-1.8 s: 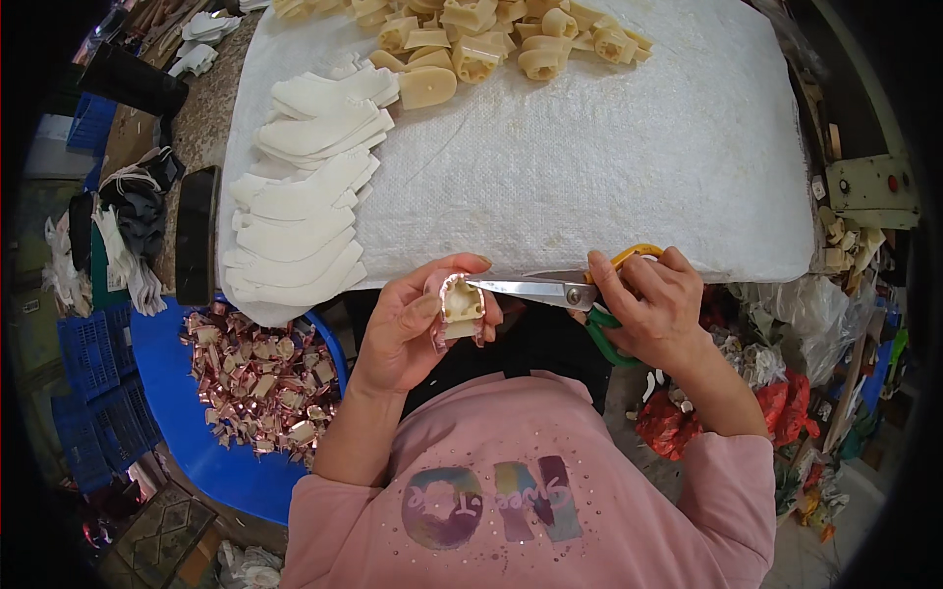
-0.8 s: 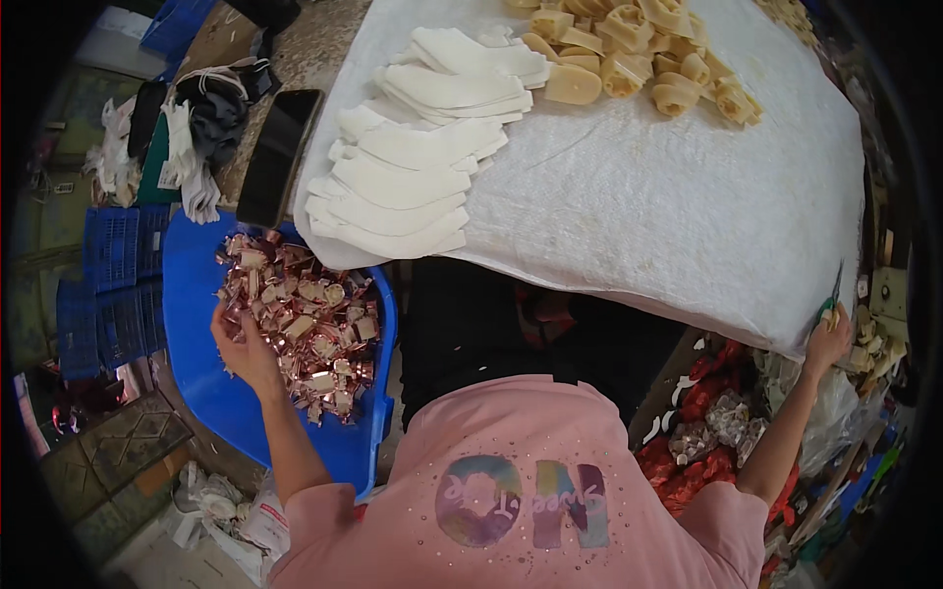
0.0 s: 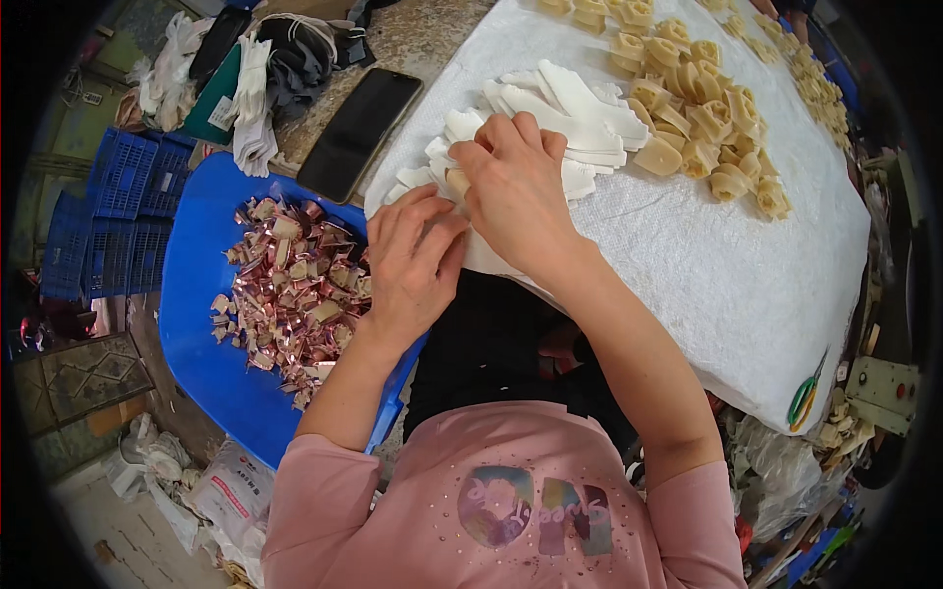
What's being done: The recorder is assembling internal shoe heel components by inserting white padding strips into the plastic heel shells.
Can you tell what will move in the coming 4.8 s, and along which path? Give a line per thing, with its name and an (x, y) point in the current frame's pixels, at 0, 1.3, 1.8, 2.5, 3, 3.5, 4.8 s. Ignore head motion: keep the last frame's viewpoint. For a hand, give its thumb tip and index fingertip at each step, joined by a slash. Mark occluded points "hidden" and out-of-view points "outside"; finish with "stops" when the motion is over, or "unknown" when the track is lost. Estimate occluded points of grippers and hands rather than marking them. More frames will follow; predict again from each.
white strip with metallic pink face: hidden (577, 208) (626, 293) (602, 268) (663, 322) (663, 329) (620, 285)
beige plastic heel shell: hidden hidden hidden (696, 256) (684, 270) (684, 270) (654, 329)
beige plastic heel shell: hidden hidden hidden (688, 236) (685, 245) (686, 246) (686, 256)
left hand: (454, 238)/(461, 222) (482, 233)/(480, 180) (611, 299)/(625, 282) (600, 261)/(612, 267) (670, 327)/(677, 315) (668, 327)/(682, 310) (615, 291)/(641, 275)
right hand: (481, 184)/(460, 158) (612, 209)/(619, 203) (648, 302)/(658, 280) (669, 246)/(699, 242) (681, 279)/(681, 244) (680, 276)/(685, 245) (651, 324)/(690, 320)

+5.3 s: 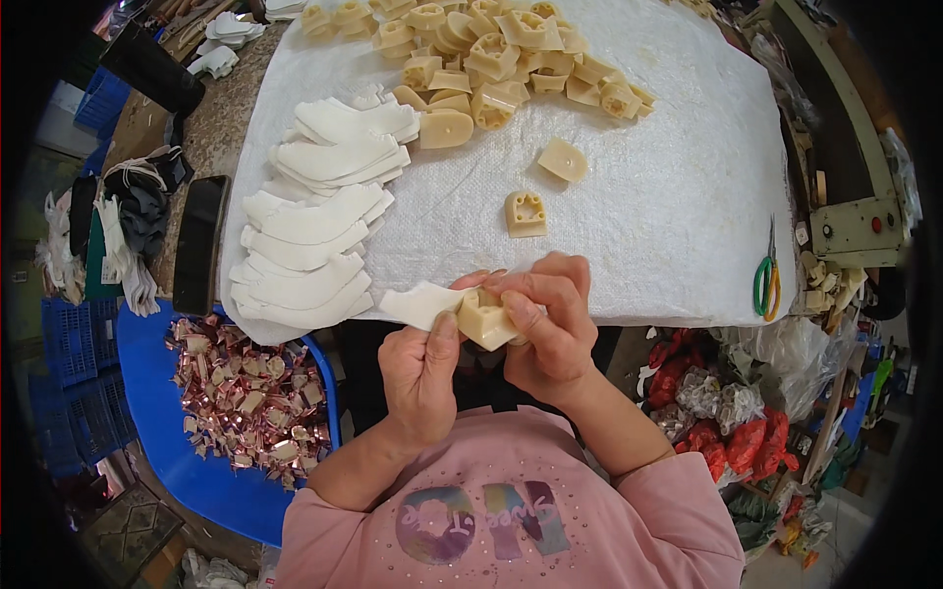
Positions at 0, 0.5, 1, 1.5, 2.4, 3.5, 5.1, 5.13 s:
white strip with metallic pink face: (442, 303) (448, 302) (467, 312) (479, 321) (493, 299) (504, 332) (504, 301) (505, 299)
beige plastic heel shell: (488, 317) (471, 304) (479, 301) (486, 331) (473, 327) (494, 345) (510, 319) (511, 317)
left hand: (440, 318)/(467, 286) (430, 303)/(443, 288) (465, 320)/(469, 291) (488, 323)/(476, 320) (467, 343)/(467, 342) (492, 350)/(475, 351) (506, 344)/(499, 332) (510, 350)/(505, 338)
right hand: (498, 315)/(501, 294) (507, 327)/(495, 317) (506, 321)/(499, 315) (510, 348)/(493, 338) (533, 312)/(511, 295) (503, 333)/(490, 301) (513, 329)/(502, 275) (514, 329)/(505, 271)

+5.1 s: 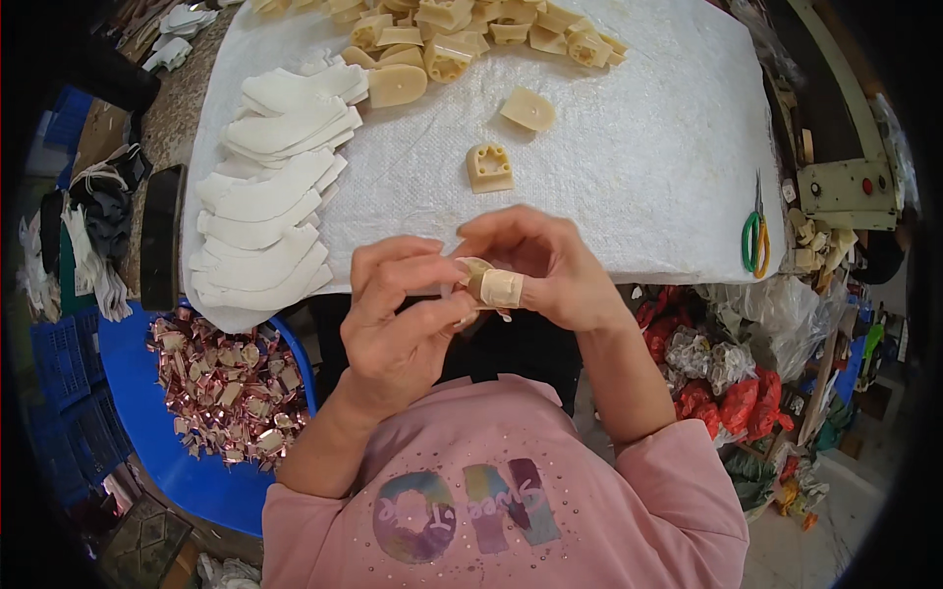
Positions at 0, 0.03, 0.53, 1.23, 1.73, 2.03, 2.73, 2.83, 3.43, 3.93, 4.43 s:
white strip with metallic pink face: (469, 262) (469, 260) (437, 276) (443, 293) (427, 274) (420, 242) (434, 260) (437, 265) (452, 271) (433, 252) (314, 281)
beige plastic heel shell: (476, 281) (477, 279) (451, 297) (453, 312) (441, 290) (428, 274) (440, 284) (446, 291) (448, 303) (433, 288) (304, 310)
left hand: (474, 310)/(464, 297) (479, 316)/(472, 303) (439, 286)/(458, 240) (430, 306)/(432, 230) (426, 281)/(424, 224) (334, 261)/(413, 197) (460, 304)/(435, 238) (447, 302)/(441, 242) (477, 308)/(444, 270) (459, 277)/(415, 265) (334, 293)/(281, 273)
right hand: (480, 292)/(465, 235) (481, 292)/(468, 229) (455, 312)/(456, 259) (439, 312)/(416, 290) (454, 296)/(427, 251) (467, 272)/(425, 230) (475, 235)/(454, 247) (459, 238)/(454, 254) (470, 272)/(448, 276) (453, 259)/(423, 249) (408, 472)/(363, 464)

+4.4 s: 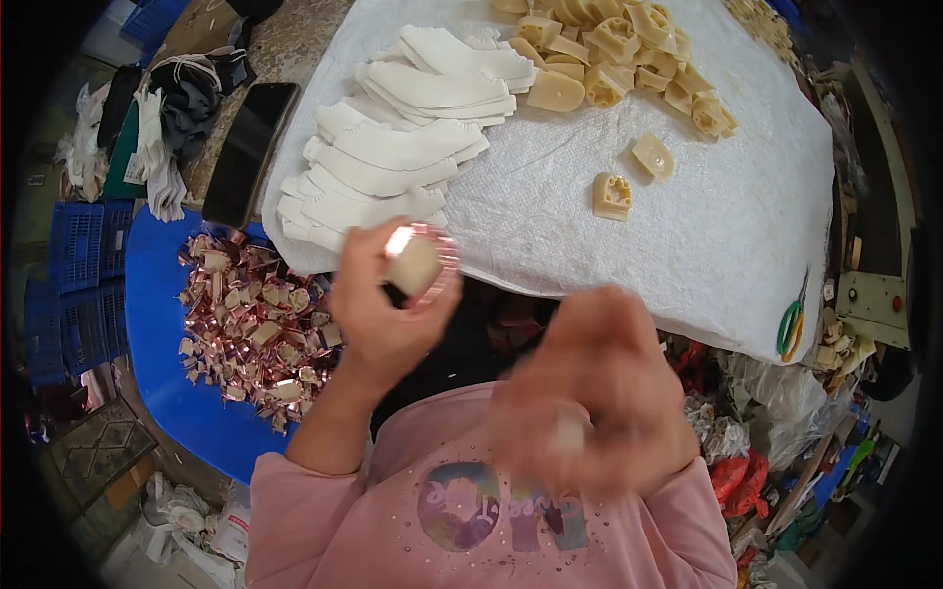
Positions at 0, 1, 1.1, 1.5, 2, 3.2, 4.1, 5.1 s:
beige plastic heel shell: (611, 196) (611, 196) (611, 196) (611, 196) (611, 196) (582, 290) (569, 261) (556, 273)
white strip with metallic pink face: (439, 90) (439, 90) (433, 87) (436, 74) (484, 209) (534, 259) (546, 272) (532, 303)
left hand: (448, 259)/(410, 221) (404, 232)/(420, 198) (422, 229)/(443, 196) (428, 231)/(444, 189) (474, 204)/(513, 188) (536, 274)/(564, 249) (548, 279)/(560, 255) (543, 288)/(556, 285)
right hand: (526, 450)/(513, 432) (502, 149)/(480, 134) (499, 146)/(483, 137) (552, 96)/(531, 65) (627, 233)/(641, 196) (577, 286)/(611, 275) (579, 292)/(573, 270) (567, 306)/(577, 283)

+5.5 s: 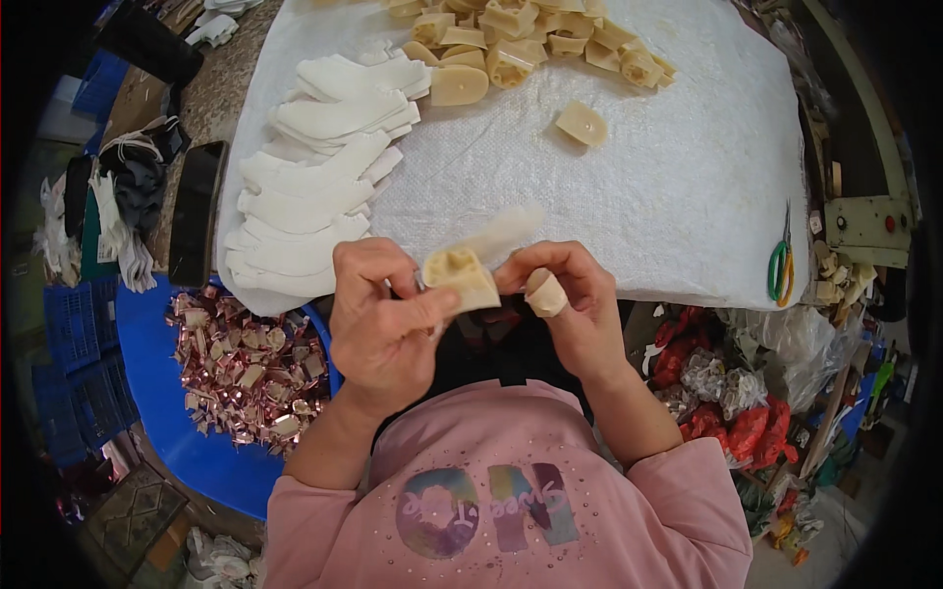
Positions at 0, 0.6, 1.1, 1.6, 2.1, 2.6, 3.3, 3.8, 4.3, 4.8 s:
beige plastic heel shell: (460, 278) (503, 290) (502, 323) (494, 281) (519, 295) (517, 288) (506, 305) (500, 301) (493, 279) (497, 279)
white strip with metallic pink face: (483, 240) (507, 272) (516, 304) (507, 248) (499, 278) (515, 270) (499, 279) (506, 283) (492, 251) (502, 260)
left hand: (450, 296)/(453, 299) (488, 305)/(498, 299) (486, 323)/(481, 332) (481, 273)/(470, 258) (513, 284)/(500, 274) (518, 317)/(509, 303) (479, 291)/(503, 234) (481, 284)/(482, 219) (466, 268)/(471, 203) (521, 310)/(486, 217)
right hand: (518, 293)/(513, 264) (536, 300)/(513, 277) (513, 313)/(496, 269) (526, 269)/(508, 241) (516, 278)/(522, 265) (536, 295)/(518, 238) (509, 286)/(499, 248) (503, 297)/(470, 258) (515, 270)/(477, 234) (501, 277)/(508, 250)

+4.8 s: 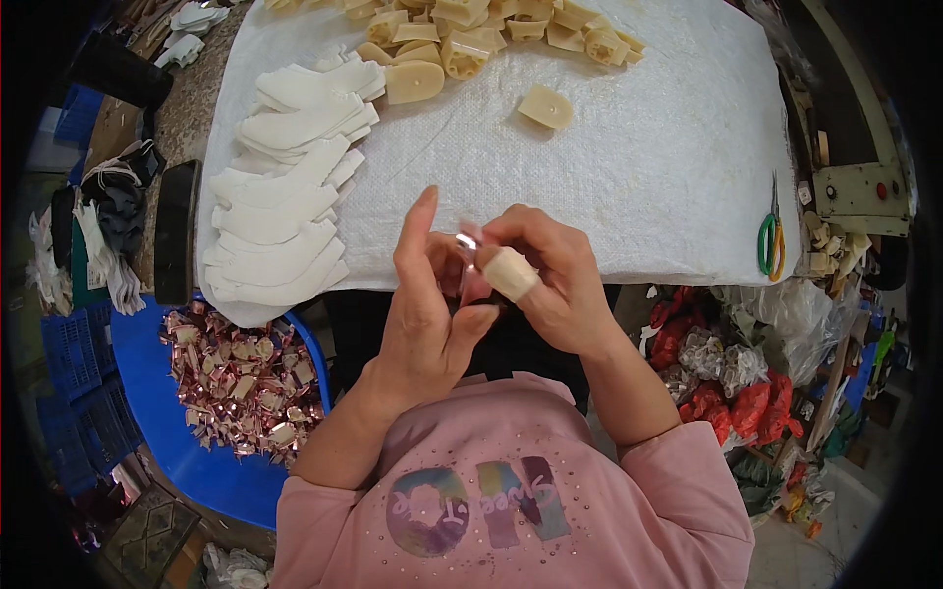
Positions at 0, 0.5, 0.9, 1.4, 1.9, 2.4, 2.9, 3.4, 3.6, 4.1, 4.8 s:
beige plastic heel shell: (469, 272) (475, 286) (477, 293) (465, 284) (273, 320) hidden hidden hidden hidden hidden hidden
beige plastic heel shell: (545, 107) (545, 107) (545, 107) (545, 107) (545, 107) (545, 107) (545, 107) (545, 107) (545, 107) (545, 107) (572, 127)
white strip with metallic pink face: (471, 253) (465, 264) (480, 260) (462, 247) (284, 299) hidden hidden hidden hidden hidden hidden
curved white strip: hidden hidden hidden hidden hidden (300, 182) (275, 155) (292, 212) (312, 216) (241, 313) (377, 226)
curved white strip: hidden hidden hidden hidden hidden hidden (254, 154) (297, 197) (329, 209) (347, 195) (382, 193)
left hand: (492, 303)/(451, 211) (473, 299)/(472, 246) (499, 294)/(468, 261) (487, 281)/(445, 254) (292, 316)/(251, 305) (237, 327)/(211, 311) (359, 267)/(353, 236) (316, 250)/(339, 240) (323, 249)/(346, 244) (276, 316)/(276, 265) (393, 226)/(443, 208)
right hand: (472, 270)/(480, 243) (484, 260)/(489, 263) (495, 257)/(472, 264) (487, 250)/(455, 242) (401, 228)/(375, 199) (369, 201)/(360, 181) (326, 173)/(322, 170) (369, 249)/(372, 231) (383, 217)/(381, 189) (426, 189)/(391, 177) (600, 146)/(582, 105)

